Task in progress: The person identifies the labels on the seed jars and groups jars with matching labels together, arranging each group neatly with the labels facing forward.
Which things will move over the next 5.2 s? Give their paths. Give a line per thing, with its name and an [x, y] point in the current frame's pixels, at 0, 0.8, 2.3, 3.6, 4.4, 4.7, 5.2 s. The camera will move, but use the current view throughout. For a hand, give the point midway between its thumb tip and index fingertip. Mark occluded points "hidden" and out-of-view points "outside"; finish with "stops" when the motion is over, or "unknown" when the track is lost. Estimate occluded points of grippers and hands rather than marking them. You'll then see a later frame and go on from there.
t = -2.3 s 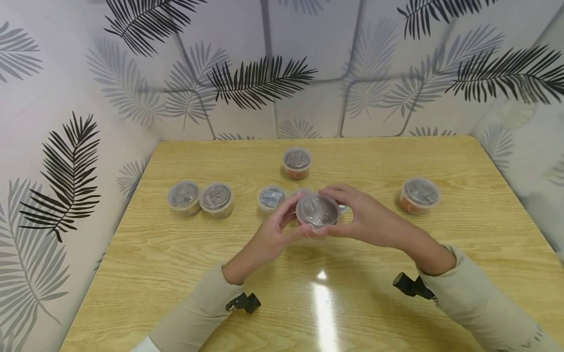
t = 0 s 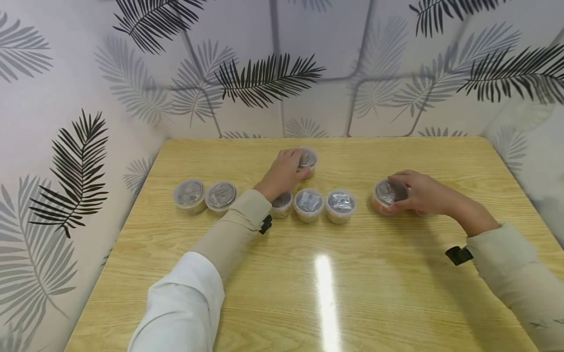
seed jar with orange label: [306, 162] [306, 162] [328, 186] [329, 191] [372, 191] [415, 188] [457, 195]
left hand: [308, 160] [304, 157] [324, 176] [321, 181] [360, 183] [399, 179] [441, 188]
right hand: [380, 192] [381, 188] [341, 175] [339, 184] [380, 185] [420, 183] [459, 190]

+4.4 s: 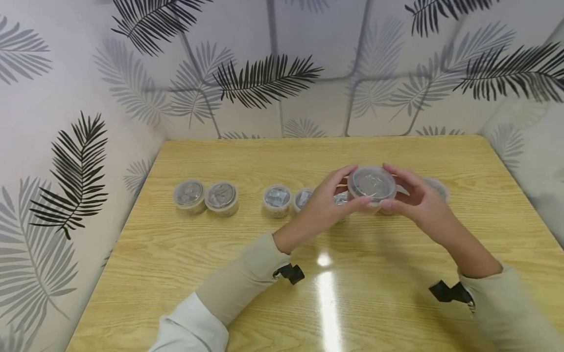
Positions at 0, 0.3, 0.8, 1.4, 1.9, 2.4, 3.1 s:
seed jar with orange label: [370, 189] [413, 185] [453, 193] [477, 211] [473, 222] [477, 220] [474, 202]
left hand: [358, 181] [397, 177] [439, 186] [461, 204] [460, 215] [464, 220] [459, 205]
right hand: [378, 184] [418, 180] [456, 187] [478, 205] [472, 213] [470, 209] [476, 197]

